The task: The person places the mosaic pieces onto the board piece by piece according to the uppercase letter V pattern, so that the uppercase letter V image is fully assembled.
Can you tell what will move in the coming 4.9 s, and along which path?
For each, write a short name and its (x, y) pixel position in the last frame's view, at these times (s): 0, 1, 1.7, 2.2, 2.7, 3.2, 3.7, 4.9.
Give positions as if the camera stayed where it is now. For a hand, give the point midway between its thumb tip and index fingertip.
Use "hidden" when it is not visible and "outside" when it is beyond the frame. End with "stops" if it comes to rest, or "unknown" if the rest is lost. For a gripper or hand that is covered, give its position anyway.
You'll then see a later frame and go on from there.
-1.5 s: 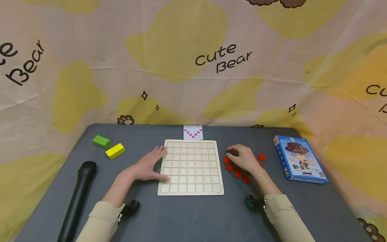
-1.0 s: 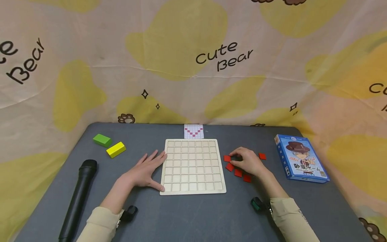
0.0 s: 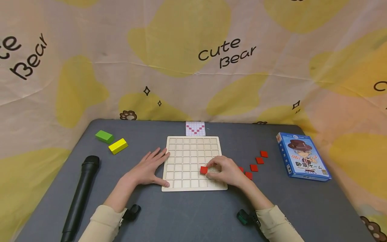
red square mosaic tile: (204, 170) (194, 175) stops
red square mosaic tile: (232, 165) (232, 165) (231, 164) (231, 164) (217, 163) (199, 165) (188, 166) (186, 168)
right hand: (204, 172) (200, 173) (231, 166) (231, 166) (217, 165) (199, 167) (188, 168) (212, 163)

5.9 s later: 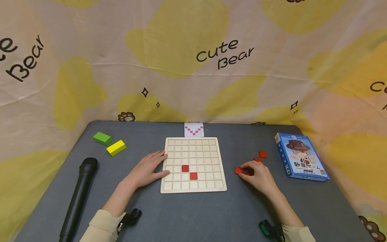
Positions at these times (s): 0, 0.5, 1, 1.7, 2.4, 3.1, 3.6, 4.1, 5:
red square mosaic tile: (238, 171) (231, 168) (214, 165) (188, 161) (177, 160) stops
red square mosaic tile: (253, 169) (253, 169) (253, 169) (253, 169) (253, 169) (253, 169) (253, 169) (253, 168) (244, 164)
right hand: (238, 172) (230, 169) (214, 167) (187, 163) (177, 161) (191, 159) (228, 162) (252, 168) (243, 165)

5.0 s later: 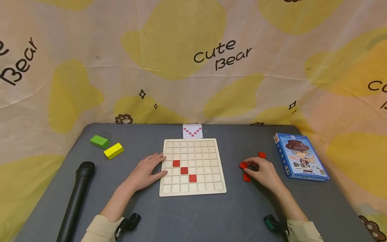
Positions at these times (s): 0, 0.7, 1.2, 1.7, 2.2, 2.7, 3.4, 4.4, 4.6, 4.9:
red square mosaic tile: (243, 165) (214, 159) (193, 157) (176, 157) (170, 157) stops
right hand: (243, 167) (213, 160) (191, 158) (175, 156) (168, 156) (171, 156) (201, 154) (255, 162) stops

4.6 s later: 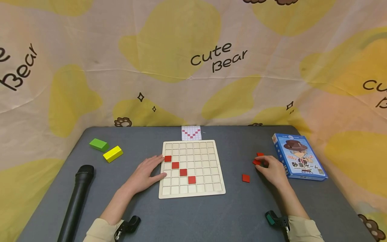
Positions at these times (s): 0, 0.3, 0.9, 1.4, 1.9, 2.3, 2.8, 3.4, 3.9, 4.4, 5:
red square mosaic tile: (256, 162) (255, 162) (243, 161) (227, 162) (206, 167) (200, 169) stops
right hand: (254, 163) (253, 163) (242, 161) (224, 163) (204, 168) (198, 170) (197, 171) (201, 169) (224, 170) (243, 178) (241, 175)

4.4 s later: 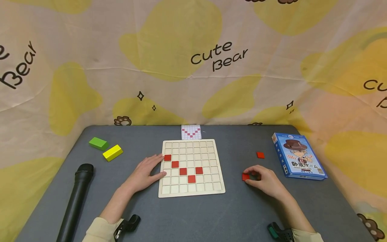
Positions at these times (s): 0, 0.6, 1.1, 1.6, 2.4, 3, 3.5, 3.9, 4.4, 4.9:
red square mosaic tile: (246, 176) (243, 174) (233, 170) (219, 165) (206, 162) stops
red square mosaic tile: (261, 155) (261, 155) (261, 155) (261, 155) (261, 155) (261, 155) (261, 155) (260, 155) (256, 154) (250, 154)
right hand: (242, 177) (240, 174) (231, 171) (217, 167) (204, 163) (208, 160) (234, 152) (252, 153) (254, 155) (250, 153)

